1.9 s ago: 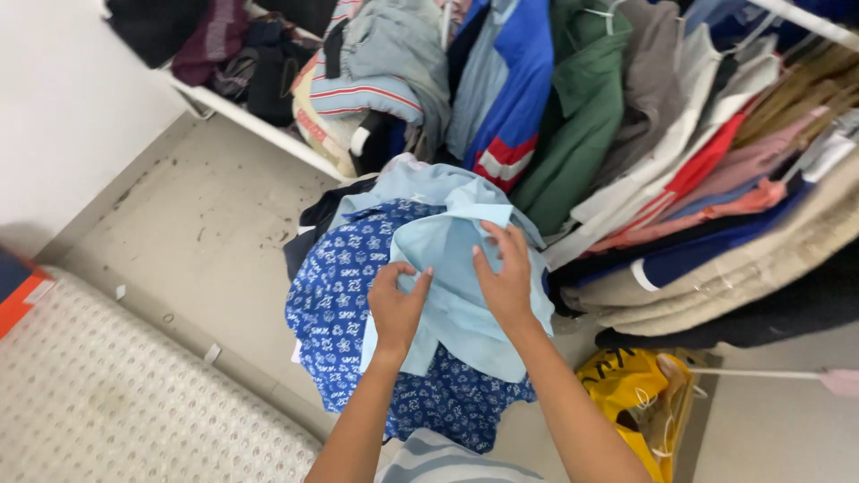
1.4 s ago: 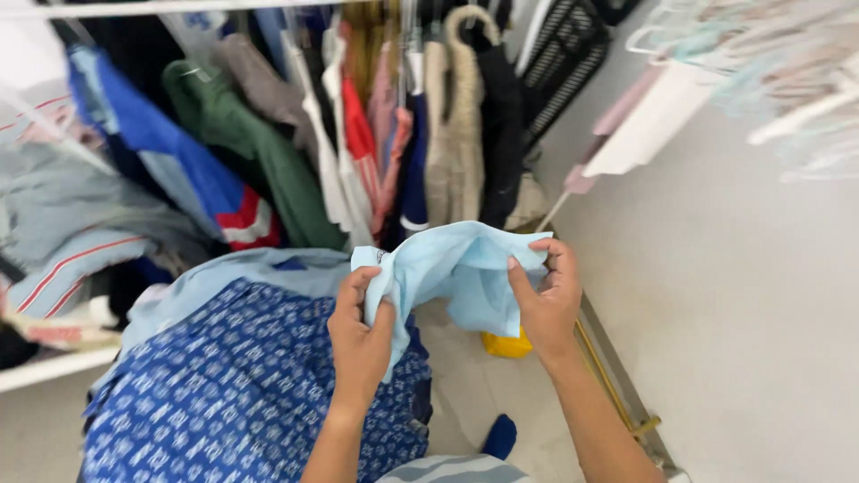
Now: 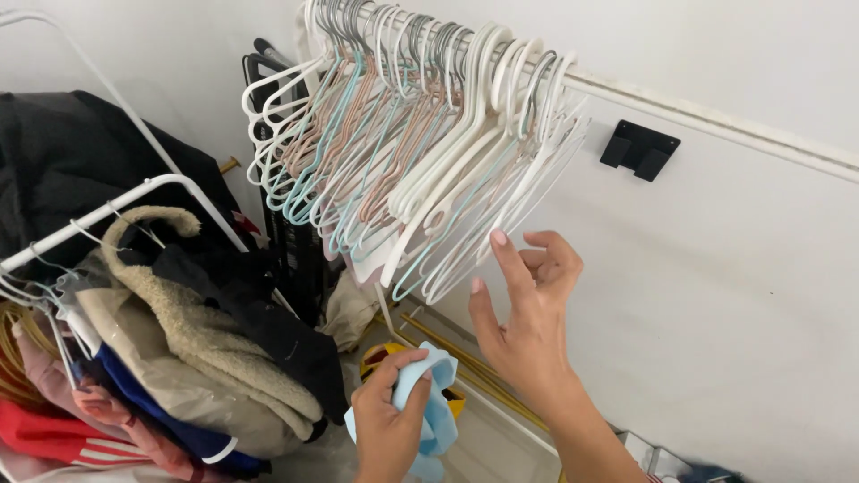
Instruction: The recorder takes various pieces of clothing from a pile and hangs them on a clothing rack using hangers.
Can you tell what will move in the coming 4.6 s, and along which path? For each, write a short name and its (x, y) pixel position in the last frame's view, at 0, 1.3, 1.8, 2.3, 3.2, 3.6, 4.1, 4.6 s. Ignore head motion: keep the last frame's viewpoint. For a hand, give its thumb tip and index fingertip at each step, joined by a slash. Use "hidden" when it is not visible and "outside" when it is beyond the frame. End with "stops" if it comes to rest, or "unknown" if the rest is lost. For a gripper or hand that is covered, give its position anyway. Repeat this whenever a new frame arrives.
light blue shirt with yellow badge: (432, 402) (461, 383) (474, 357) (474, 322) (482, 403) (498, 362) (510, 393) (490, 396)
thick white plastic hanger: (537, 168) (621, 295) (587, 359) (535, 366) (473, 369) (476, 355) (510, 370) (504, 371)
left hand: (426, 373)/(421, 354) (468, 340)/(468, 323) (465, 317)/(461, 293) (503, 356)/(521, 336) (462, 362)/(460, 316) (466, 352)/(464, 319) (480, 384)/(500, 360) (440, 345)/(458, 329)
right hand: (481, 282)/(497, 233) (643, 400)/(663, 424) (676, 435)/(672, 419) (620, 402)/(608, 391) (556, 349)/(560, 343) (510, 423)/(514, 404) (515, 360)/(516, 356) (515, 353)/(522, 353)

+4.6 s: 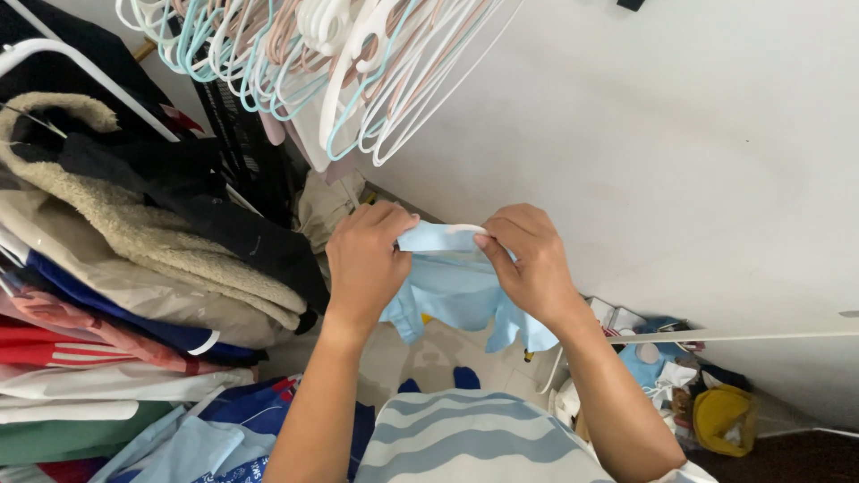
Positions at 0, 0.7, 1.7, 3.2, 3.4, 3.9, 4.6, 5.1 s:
light blue shirt with yellow badge: (454, 284) (458, 289) (486, 274) (622, 341) (671, 350) outside outside outside
thick white plastic hanger: (463, 252) (467, 273) (537, 250) (642, 299) (683, 302) outside outside outside
left hand: (397, 240)/(413, 220) (435, 232)/(433, 232) (400, 276)/(394, 259) (576, 251)/(576, 236) (621, 244)/(612, 202) outside outside outside
right hand: (477, 236)/(484, 236) (493, 246)/(492, 241) (561, 211)/(552, 219) (727, 390)/(720, 376) (768, 411)/(766, 399) outside outside outside

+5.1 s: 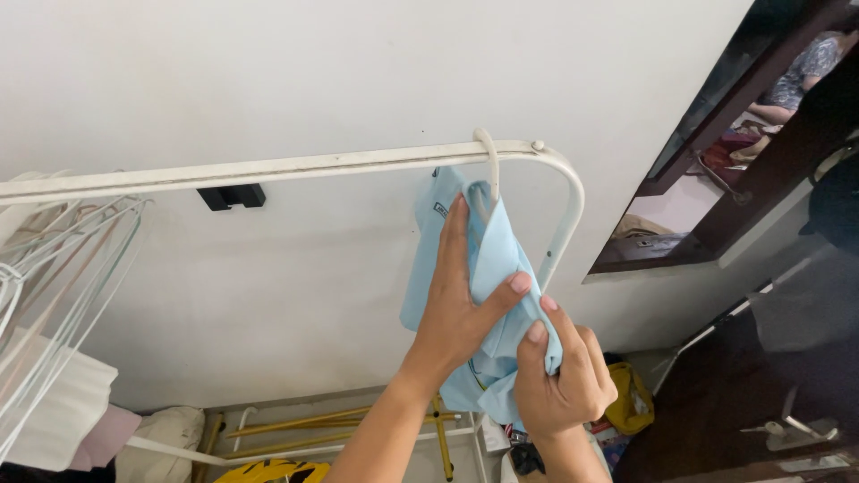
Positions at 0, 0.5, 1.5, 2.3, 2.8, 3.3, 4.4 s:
light blue shirt with yellow badge: (490, 302) (502, 273) (456, 302) stops
thick white plastic hanger: (489, 208) (510, 194) hidden hidden hidden hidden hidden
left hand: (528, 279)/(459, 199) (535, 284)/(478, 206) outside outside outside outside outside
right hand: (542, 316)/(557, 299) (537, 319)/(559, 298) outside outside outside outside outside

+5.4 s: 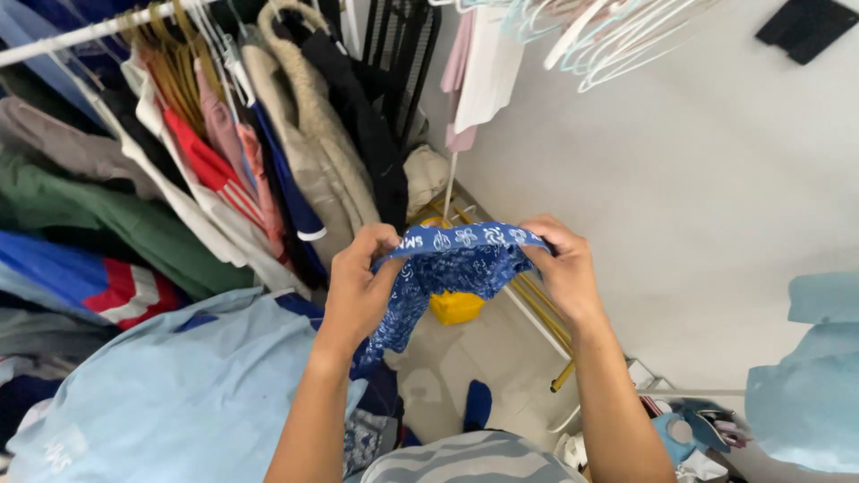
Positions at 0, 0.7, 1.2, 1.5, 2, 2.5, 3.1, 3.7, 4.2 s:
dark blue patterned shirt: (443, 268) (530, 292) (553, 267) (560, 243) (550, 242) (551, 256) (550, 288) (538, 297) (495, 263)
thin white wire hanger: hidden hidden (730, 39) (734, 34) (772, 52) (754, 121) (655, 211) (648, 228) (582, 296)
left hand: (401, 255)/(396, 242) (553, 208)/(543, 210) (609, 164)/(597, 170) (612, 147)/(602, 153) (622, 151)/(611, 160) (629, 157)/(624, 156) (630, 216)/(621, 230) (605, 233)/(596, 226) (529, 223)/(527, 208)
right hand: (522, 245)/(516, 237) (612, 202)/(610, 187) (611, 153)/(634, 119) (603, 125)/(618, 114) (695, 141)/(662, 168) (676, 222)/(642, 233) (622, 330)/(607, 331) (682, 239)/(671, 224) (605, 294)/(597, 293)

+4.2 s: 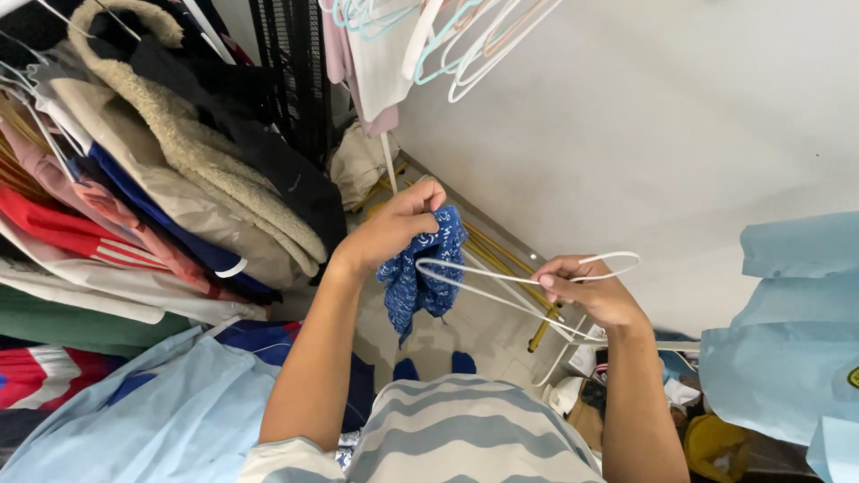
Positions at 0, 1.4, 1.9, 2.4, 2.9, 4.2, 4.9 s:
dark blue patterned shirt: (423, 268) (425, 266) (428, 232) (444, 231) (477, 247) (569, 281) (732, 330)
thin white wire hanger: (517, 288) (438, 244) (434, 204) (470, 206) (504, 211) (584, 228) outside
left hand: (437, 230)/(431, 214) (411, 226)/(417, 217) (407, 193)/(409, 187) (412, 196)/(407, 192) (451, 221)/(427, 191) (525, 191)/(521, 187) (781, 278)/(761, 219)
right hand: (541, 280)/(535, 279) (498, 225)/(503, 218) (467, 230)/(474, 223) (503, 181)/(496, 189) (520, 169)/(508, 190) (648, 323)/(630, 303) (775, 381)/(783, 350)

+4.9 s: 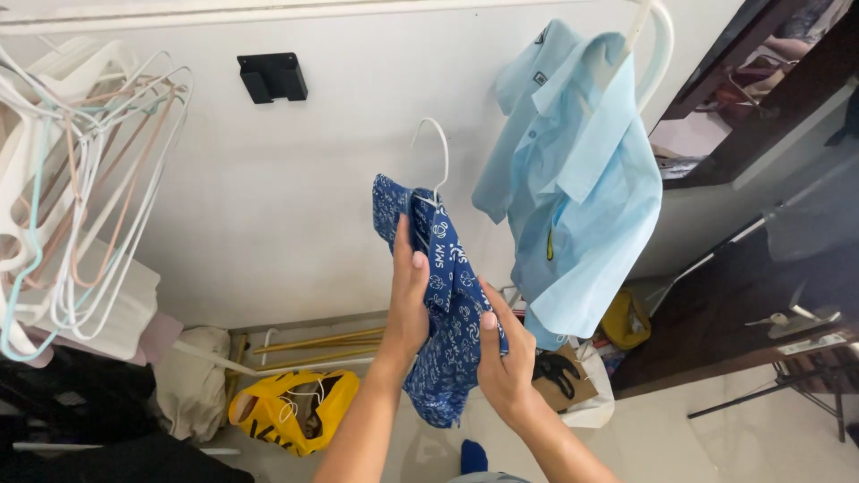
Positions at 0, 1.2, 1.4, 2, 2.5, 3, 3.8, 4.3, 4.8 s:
dark blue patterned shirt: (443, 302) (535, 214) (531, 221) (516, 194) (548, 189) (513, 211) (513, 211) hidden hidden
thin white wire hanger: (432, 208) (551, 91) (545, 89) (563, 104) (598, 95) (600, 89) hidden hidden hidden
left hand: (421, 255)/(402, 218) (535, 176)/(497, 124) (533, 167)/(505, 115) (552, 185)/(537, 141) (582, 171)/(567, 128) (518, 220)/(491, 168) outside outside outside
right hand: (488, 311)/(482, 284) (570, 259)/(565, 223) (560, 254)/(560, 219) (569, 256)/(567, 225) (599, 240)/(602, 202) (556, 284)/(586, 240) outside outside outside

